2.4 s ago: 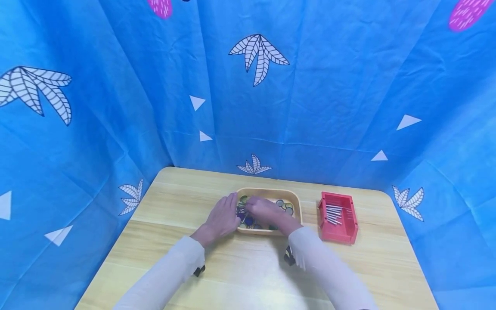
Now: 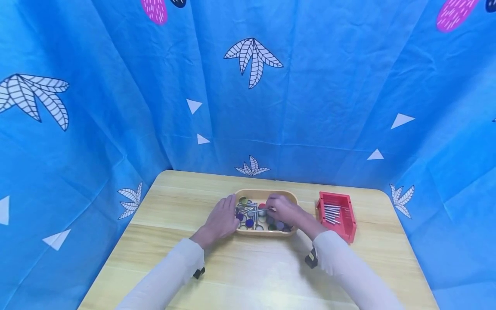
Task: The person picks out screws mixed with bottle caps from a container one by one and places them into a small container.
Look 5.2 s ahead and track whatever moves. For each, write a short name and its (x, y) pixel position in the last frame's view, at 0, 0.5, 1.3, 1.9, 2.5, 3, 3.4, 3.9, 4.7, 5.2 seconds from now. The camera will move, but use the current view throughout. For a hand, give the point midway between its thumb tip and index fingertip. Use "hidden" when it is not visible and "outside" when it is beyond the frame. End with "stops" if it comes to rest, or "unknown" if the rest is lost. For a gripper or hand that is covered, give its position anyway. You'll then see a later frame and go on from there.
long silver screw: (259, 210) (273, 208) (299, 204) (318, 206) (329, 206) (334, 206) (334, 206) (332, 206) stops
right hand: (263, 212) (277, 210) (305, 206) (324, 211) (335, 211) (341, 212) (339, 211) (336, 210) (334, 213) (334, 214)

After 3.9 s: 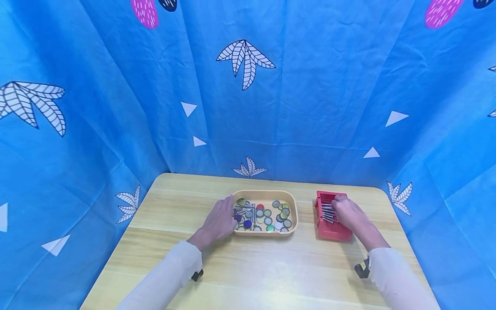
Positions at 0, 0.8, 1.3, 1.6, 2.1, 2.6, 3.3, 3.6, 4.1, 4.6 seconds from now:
right hand: (333, 209) (331, 211) (331, 212) (329, 210) (332, 202) (321, 194) (289, 195) (278, 198) (267, 203) (255, 206)

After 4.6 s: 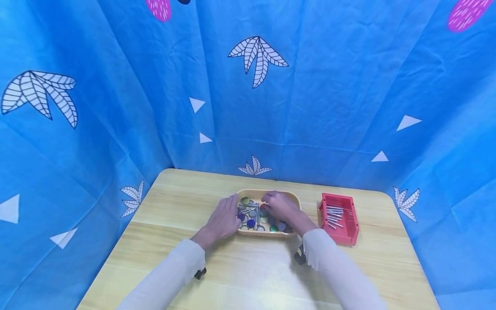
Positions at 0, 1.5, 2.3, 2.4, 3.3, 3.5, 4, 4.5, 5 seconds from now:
long silver screw: hidden hidden (248, 206) (248, 206) (257, 206) (262, 206) (272, 207) (281, 207) (296, 207)
right hand: (260, 205) (251, 207) (250, 203) (250, 205) (266, 213) (268, 213) (279, 209) (288, 212) (301, 212)

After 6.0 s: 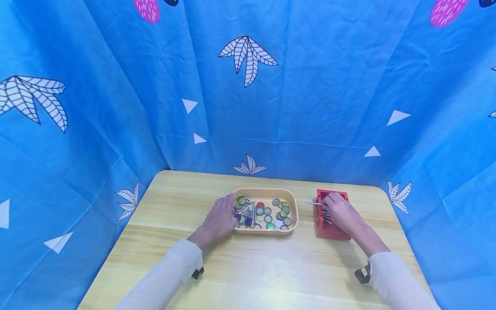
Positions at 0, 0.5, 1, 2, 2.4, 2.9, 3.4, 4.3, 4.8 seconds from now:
long silver screw: (315, 203) (326, 202) (330, 201) (328, 201) (327, 203) (327, 204) (328, 204) hidden hidden
right hand: (321, 206) (331, 204) (335, 204) (335, 203) (332, 205) (331, 208) (332, 203) (300, 191) (272, 193)

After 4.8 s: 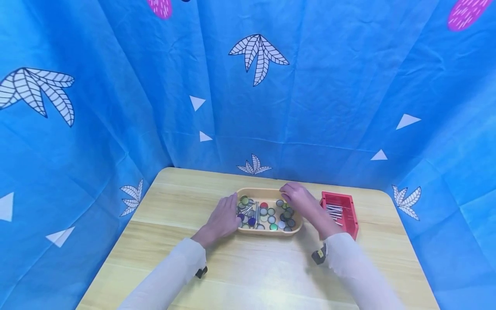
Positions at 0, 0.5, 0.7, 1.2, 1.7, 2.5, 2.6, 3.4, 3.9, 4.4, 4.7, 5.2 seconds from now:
long silver screw: hidden hidden hidden hidden hidden hidden hidden (244, 208) (251, 209) (262, 210) (270, 210) (289, 211)
right hand: (278, 194) (258, 198) (252, 201) (245, 207) (242, 210) (242, 209) (242, 209) (246, 214) (256, 212) (267, 211) (277, 212) (293, 213)

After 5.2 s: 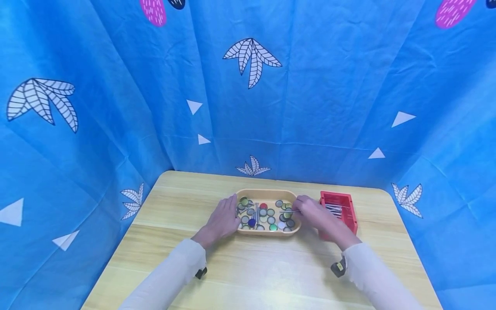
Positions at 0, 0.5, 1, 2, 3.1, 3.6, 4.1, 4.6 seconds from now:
long silver screw: (288, 211) (306, 211) (322, 210) (334, 205) (331, 205) (332, 205) hidden hidden
right hand: (292, 213) (309, 213) (327, 212) (341, 210) (336, 210) (335, 203) (310, 196) (279, 204)

